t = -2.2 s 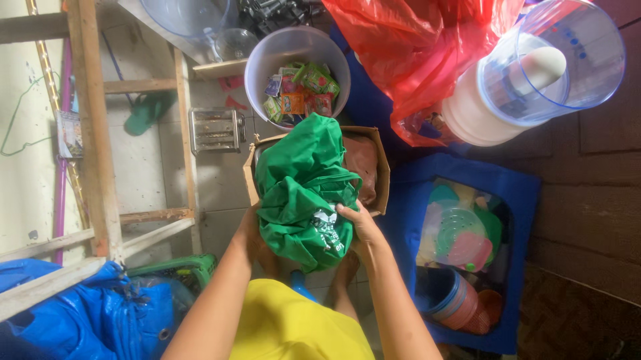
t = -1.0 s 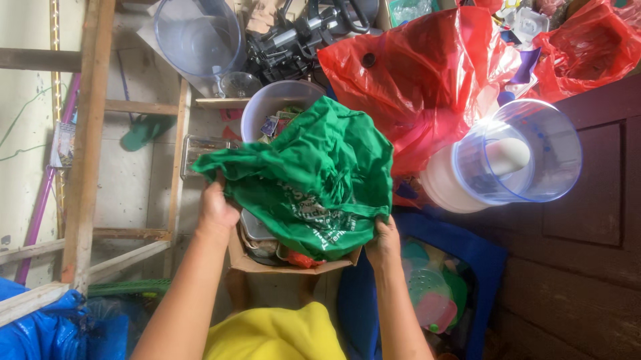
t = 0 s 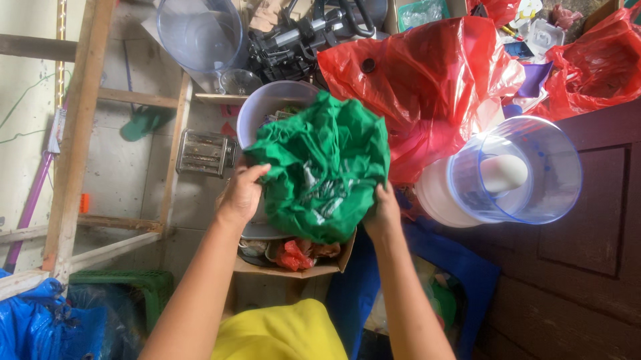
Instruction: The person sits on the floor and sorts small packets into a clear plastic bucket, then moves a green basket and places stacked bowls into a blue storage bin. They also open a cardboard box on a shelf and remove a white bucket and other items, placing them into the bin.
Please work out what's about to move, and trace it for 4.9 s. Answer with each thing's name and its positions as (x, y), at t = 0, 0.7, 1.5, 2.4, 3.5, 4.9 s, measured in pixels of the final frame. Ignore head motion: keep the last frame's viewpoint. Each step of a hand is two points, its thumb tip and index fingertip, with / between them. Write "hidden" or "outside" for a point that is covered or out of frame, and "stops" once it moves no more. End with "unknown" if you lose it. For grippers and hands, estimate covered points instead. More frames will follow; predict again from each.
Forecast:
gray rectangular plastic tub: (258, 226) (258, 226) (261, 198) (270, 201) hidden hidden
pink cloth with dark trim: (298, 233) (298, 233) (298, 233) hidden (317, 187) (256, 195)
left hand: (257, 164)/(260, 146) (227, 205)/(230, 201) (248, 216)/(241, 214) (229, 209)/(225, 214) (261, 207)/(264, 203) (237, 209)/(239, 199)
right hand: (381, 183)/(376, 170) (356, 152)/(346, 147) (319, 230)/(320, 228) (337, 218)/(337, 220) (329, 196)/(338, 192) (265, 236)/(260, 226)

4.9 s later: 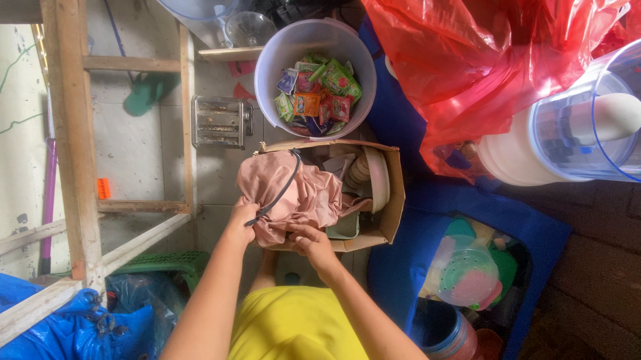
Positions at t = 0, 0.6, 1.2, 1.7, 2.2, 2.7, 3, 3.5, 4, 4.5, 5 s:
pink cloth with dark trim: (290, 195) (294, 218) (310, 195) (355, 190) (330, 204) hidden hidden hidden hidden hidden hidden
light green divided container: (345, 226) (345, 226) (345, 226) (345, 226) (345, 226) (345, 226) (345, 226) (312, 198) (352, 209) (381, 226) (509, 286)
small crumpled red plastic bag: (314, 234) (314, 234) (314, 234) (314, 234) (314, 234) (314, 234) (314, 234) (314, 234) (279, 178) (309, 161) (309, 161)
left hand: (260, 205)/(261, 192) (260, 233)/(267, 230) (304, 210)/(316, 188) (351, 203)/(348, 183) (322, 199)/(330, 200) (261, 169)/(267, 158) (278, 199)/(280, 194) (306, 215)/(308, 209) (279, 193)/(274, 186) (323, 211)/(320, 201) (411, 252)/(412, 240)
right hand: (299, 240)/(291, 228) (324, 208)/(305, 207) (329, 176)/(321, 174) (362, 164)/(354, 157) (336, 214)/(324, 201) outside (350, 178)/(349, 170) (327, 198)/(346, 187) (365, 210)/(374, 197) (403, 243)/(417, 229) (485, 293)/(510, 296)

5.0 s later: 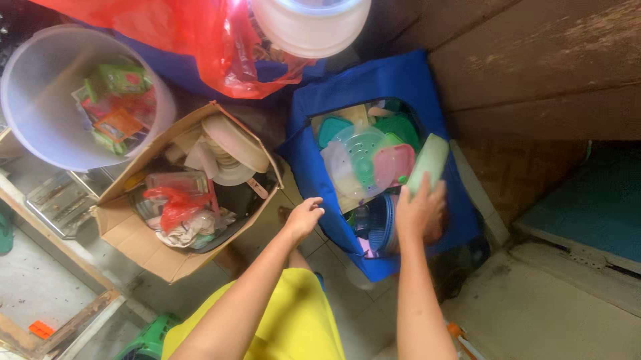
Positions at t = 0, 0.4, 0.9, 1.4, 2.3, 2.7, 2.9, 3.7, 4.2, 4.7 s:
light green divided container: (428, 166) (404, 158) (413, 179) stops
small crumpled red plastic bag: (178, 205) (178, 205) (178, 205) (178, 205) (178, 205) (164, 243) (173, 264) stops
clear plastic compartment box: (178, 184) (178, 184) (178, 184) (178, 184) (178, 184) (178, 184) (172, 216) (223, 223) (204, 221) (204, 221)
crumpled white rag: (190, 230) (190, 230) (190, 230) (190, 230) (218, 243) (215, 245) (215, 245) (215, 245) hidden hidden
left hand: (322, 211)/(320, 200) (334, 213)/(330, 201) (268, 202)/(267, 192) (195, 240)/(174, 236) (213, 248)/(214, 237) (195, 243)/(185, 231) (172, 232)/(151, 227) (175, 242)/(154, 230) (191, 253)/(191, 248) (124, 260)/(147, 242)
right hand: (404, 193)/(425, 176) (385, 180)/(394, 169) (349, 163)/(354, 157) (261, 212)/(256, 205) (237, 223)/(234, 206) (200, 226)/(189, 213) (180, 220)/(171, 199) (242, 221)/(251, 215) (234, 220)/(241, 201) (234, 202)/(213, 203)

